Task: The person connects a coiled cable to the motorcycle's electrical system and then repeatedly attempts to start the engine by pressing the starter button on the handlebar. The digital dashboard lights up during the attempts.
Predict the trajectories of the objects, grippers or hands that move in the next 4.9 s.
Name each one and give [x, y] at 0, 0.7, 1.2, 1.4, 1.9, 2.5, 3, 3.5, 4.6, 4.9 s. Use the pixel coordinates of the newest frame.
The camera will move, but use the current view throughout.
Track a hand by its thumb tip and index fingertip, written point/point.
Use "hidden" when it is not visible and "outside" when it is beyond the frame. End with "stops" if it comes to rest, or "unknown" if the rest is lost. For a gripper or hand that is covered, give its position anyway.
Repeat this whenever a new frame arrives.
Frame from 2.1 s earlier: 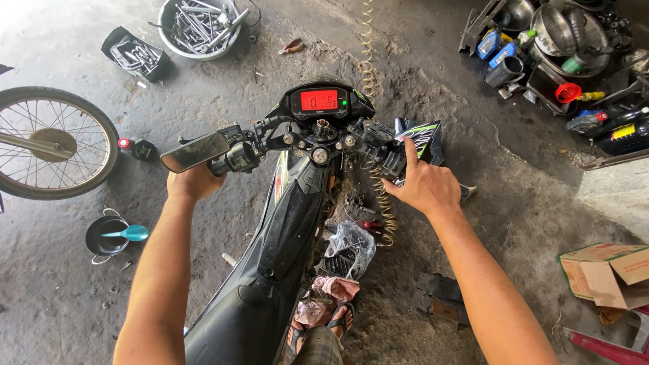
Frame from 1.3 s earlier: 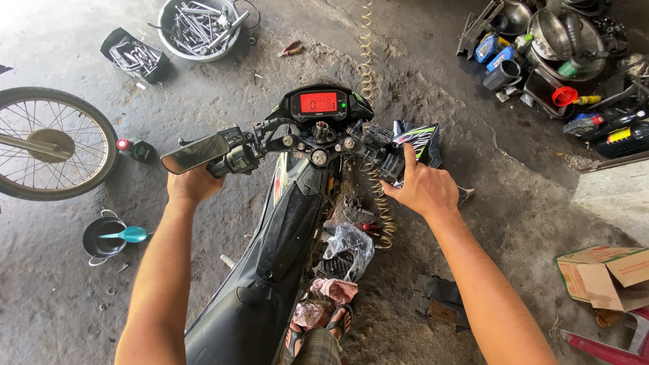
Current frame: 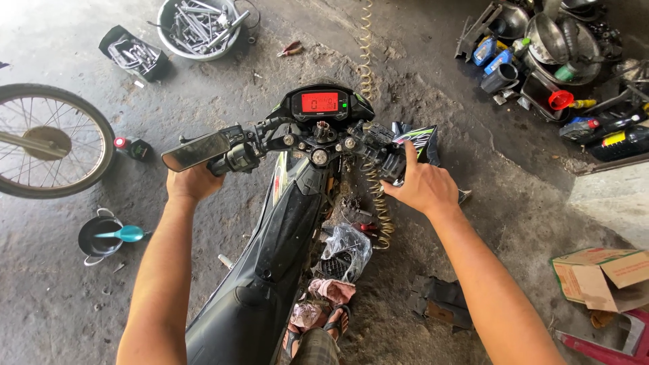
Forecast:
left hand: [221, 168]/[218, 149] [220, 167]/[219, 147] [210, 148]/[213, 121] [210, 143]/[211, 111] [212, 137]/[214, 115] [211, 140]/[219, 100] [212, 139]/[220, 98] [213, 133]/[215, 102] [211, 139]/[205, 112] [212, 137]/[206, 110]
right hand: [383, 186]/[412, 139] [383, 183]/[412, 142] [373, 199]/[412, 162] [372, 205]/[412, 171] [371, 206]/[412, 172] [370, 204]/[411, 171] [371, 200]/[412, 167] [371, 202]/[409, 173] [372, 201]/[413, 164] [370, 202]/[410, 169]

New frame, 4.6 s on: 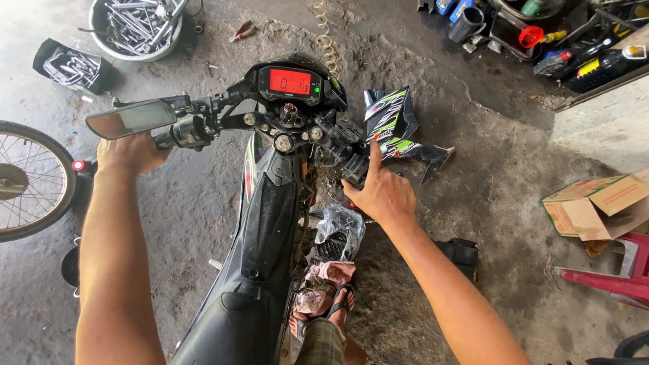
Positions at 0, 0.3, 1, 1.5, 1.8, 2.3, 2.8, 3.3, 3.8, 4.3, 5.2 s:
left hand: [169, 145]/[157, 118] [169, 143]/[157, 116] [167, 142]/[159, 120] [168, 144]/[158, 120] [167, 144]/[158, 120] [166, 143]/[158, 119] [170, 147]/[159, 122] [169, 145]/[158, 117] [172, 143]/[166, 118] [182, 149]/[173, 125] [199, 142]/[197, 135]
right hand: [345, 184]/[381, 139] [344, 185]/[379, 145] [343, 184]/[379, 151] [342, 187]/[378, 143] [344, 185]/[377, 142] [343, 185]/[377, 148] [344, 182]/[378, 147] [345, 183]/[379, 149] [336, 187]/[379, 147] [342, 185]/[383, 151] [345, 183]/[382, 156]

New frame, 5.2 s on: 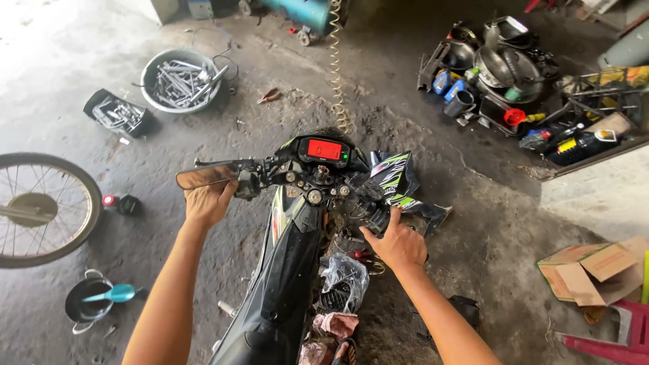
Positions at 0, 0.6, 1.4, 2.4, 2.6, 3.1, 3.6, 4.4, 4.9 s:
left hand: [235, 185]/[233, 179] [239, 192]/[234, 183] [230, 197]/[232, 179] [231, 192]/[234, 175] [231, 193]/[235, 178] [231, 193]/[232, 179] [228, 193]/[234, 173] [230, 192]/[234, 176] [228, 188]/[226, 156]

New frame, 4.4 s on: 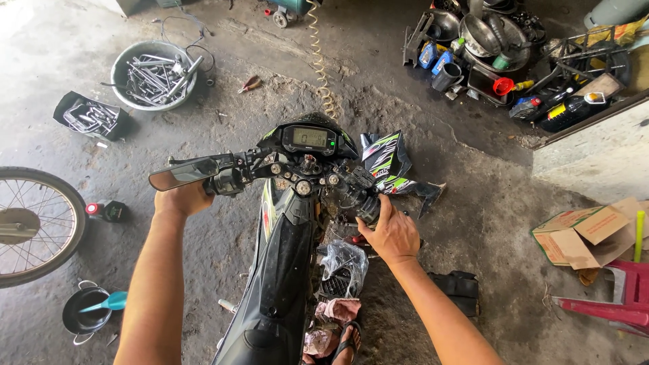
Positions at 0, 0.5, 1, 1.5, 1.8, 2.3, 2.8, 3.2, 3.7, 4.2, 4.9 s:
black motorcycle handlebar with digital dashboard: [305, 173] [300, 168] [289, 165] [290, 180] [287, 174] [280, 192] [280, 187] [286, 195] [294, 197] stops
left hand: [207, 191]/[209, 174] [204, 187]/[198, 153] [321, 353]/[313, 343] [286, 338]/[275, 337] [283, 325]/[272, 324] [282, 324]/[271, 324] [284, 322]/[276, 319] [295, 356]/[288, 354] [311, 344]/[305, 340] [201, 207]/[184, 180] [203, 209]/[195, 186]
right hand: [359, 220]/[385, 192] [356, 216]/[386, 182] [345, 210]/[373, 172] [352, 210]/[366, 196] [356, 206]/[373, 197] [347, 221]/[363, 206] [350, 221]/[373, 202] [352, 225]/[376, 201] [351, 229]/[379, 205] [349, 229]/[375, 204] [348, 235]/[373, 211]

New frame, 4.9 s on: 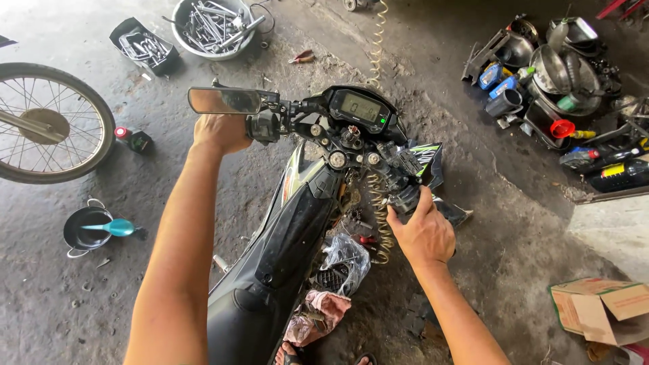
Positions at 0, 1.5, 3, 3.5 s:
black motorcycle handlebar with digital dashboard: [345, 146] [341, 134] [332, 145] [336, 134]
left hand: [244, 136]/[243, 111] [302, 338]/[296, 332] [285, 297]/[278, 291] [277, 323]/[270, 317]
right hand: [390, 207]/[428, 185] [392, 196]/[433, 175] [397, 198]/[431, 184] [405, 189]/[436, 170]

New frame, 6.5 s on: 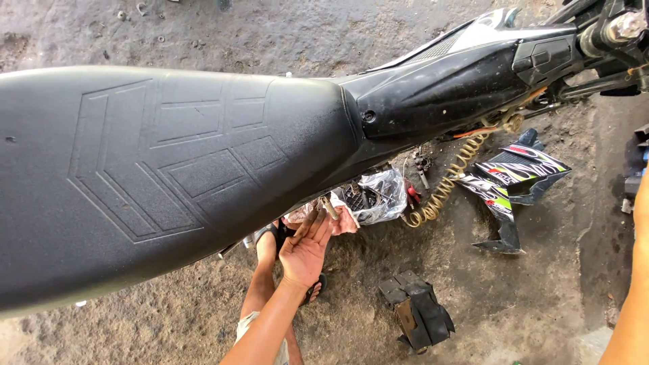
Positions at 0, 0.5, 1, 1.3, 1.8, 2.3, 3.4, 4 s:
black motorcycle handlebar with digital dashboard: hidden hidden [643, 38] outside outside outside outside outside
left hand: [297, 235]/[315, 209] [305, 232]/[325, 214] [316, 233]/[336, 214] [348, 227]/[371, 211] [474, 124]/[490, 104] outside outside outside

